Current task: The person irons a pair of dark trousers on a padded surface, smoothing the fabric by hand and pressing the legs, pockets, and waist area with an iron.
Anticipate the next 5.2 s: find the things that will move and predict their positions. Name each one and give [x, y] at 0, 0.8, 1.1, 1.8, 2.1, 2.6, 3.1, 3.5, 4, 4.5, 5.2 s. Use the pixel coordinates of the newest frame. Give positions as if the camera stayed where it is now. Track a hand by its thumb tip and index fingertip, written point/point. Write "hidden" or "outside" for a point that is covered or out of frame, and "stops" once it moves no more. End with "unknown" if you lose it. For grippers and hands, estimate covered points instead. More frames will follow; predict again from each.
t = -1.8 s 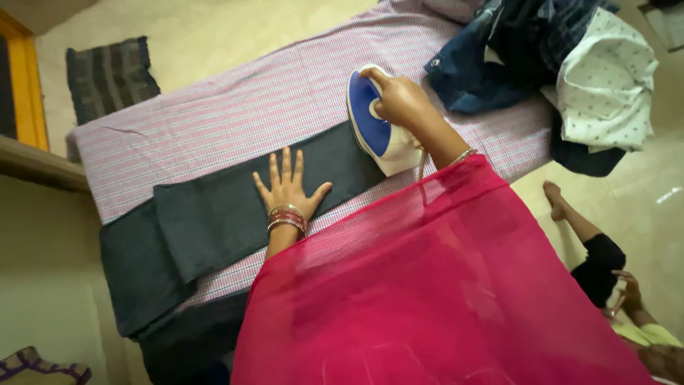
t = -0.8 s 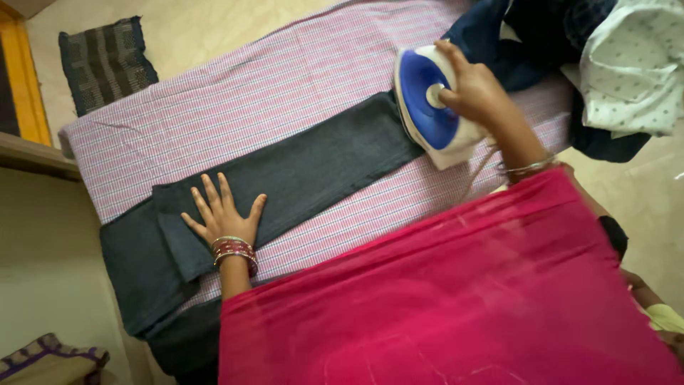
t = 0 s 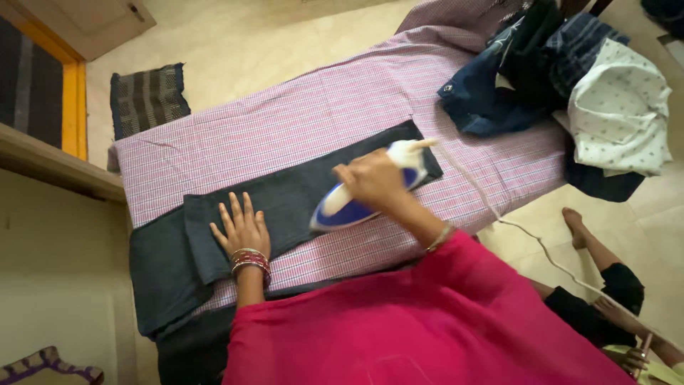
blue and white iron: [366, 190] [410, 149] [329, 174] [372, 129] [307, 159] [370, 164] [325, 243] [287, 224] [312, 251] [295, 202] [328, 193]
left hand: [262, 213]/[243, 192] [262, 213]/[245, 194] [255, 214]/[241, 194] [269, 213]/[246, 194] [267, 210]/[245, 191] [270, 211]/[260, 188] [257, 219]/[244, 196] [257, 221]/[244, 199] [256, 222]/[246, 199] [269, 215]/[258, 192] [305, 206]/[288, 182]
right hand: [337, 173]/[350, 178] [391, 125]/[400, 134] [300, 162]/[316, 168] [350, 105]/[360, 110] [275, 142]/[290, 147] [350, 155]/[354, 134] [329, 252]/[307, 220] [283, 221]/[256, 201] [308, 250]/[283, 228] [291, 195]/[273, 169] [324, 187]/[305, 160]

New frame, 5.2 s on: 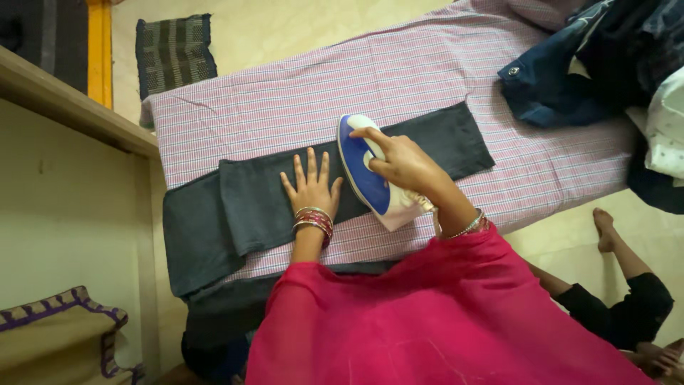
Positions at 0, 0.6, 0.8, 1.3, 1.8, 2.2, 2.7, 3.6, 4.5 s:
blue and white iron: [374, 171] [405, 159] [428, 165] [457, 134] [483, 161] [477, 132] [478, 170] [424, 159] [371, 152]
left hand: [340, 179]/[325, 153] [367, 169]/[356, 142] [380, 166]/[370, 138] [417, 155]/[407, 124] [429, 155]/[421, 123] [420, 156]/[408, 126] [351, 180]/[331, 152] [351, 180]/[331, 151] [330, 176]/[315, 152]
right hand: [371, 165]/[353, 133] [404, 150]/[391, 118] [424, 155]/[413, 122] [456, 120]/[447, 86] [483, 146]/[474, 113] [476, 118]/[472, 82] [480, 161]/[468, 125] [421, 146]/[410, 111] [367, 143]/[353, 111]

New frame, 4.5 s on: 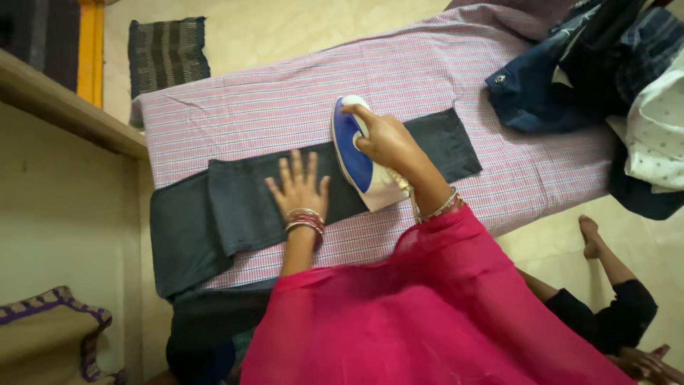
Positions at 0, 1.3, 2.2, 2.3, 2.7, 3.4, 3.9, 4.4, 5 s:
blue and white iron: [363, 152] [286, 196] [357, 189] [371, 182] [458, 160] [509, 92] [497, 19] [497, 36] [499, 38]
left hand: [323, 176]/[308, 152] [236, 243]/[202, 230] [328, 161]/[314, 142] [339, 164]/[324, 143] [346, 170]/[327, 144] [345, 170]/[326, 143] [343, 170]/[325, 143] [336, 176]/[318, 149] [175, 319]/[185, 318]
right hand: [360, 143]/[346, 111] [284, 184]/[256, 158] [356, 174]/[332, 145] [372, 169]/[350, 139] [457, 148]/[445, 114] [511, 88]/[531, 52] [481, 67]/[495, 48] [487, 66]/[505, 43] [466, 135]/[475, 116]

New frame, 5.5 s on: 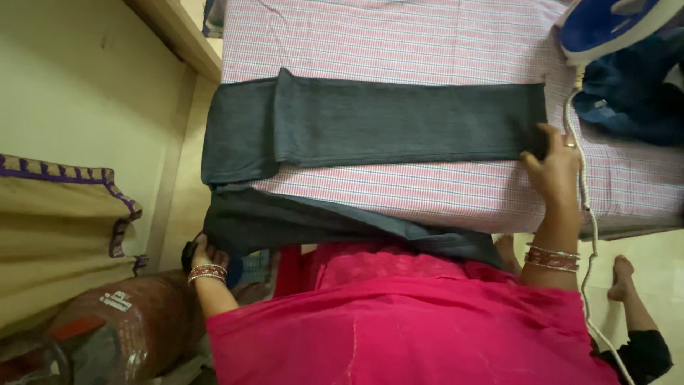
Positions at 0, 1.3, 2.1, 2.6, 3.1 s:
dark grey trousers: [321, 139] [292, 161] [275, 160] [412, 181] [286, 61]
left hand: [201, 230]/[208, 234] [100, 211]/[99, 187] [129, 189]/[157, 166] [285, 186]/[276, 167] [225, 124]/[189, 102]
right hand: [522, 156]/[543, 127] [437, 227]/[440, 222] [400, 254]/[390, 232] outside outside

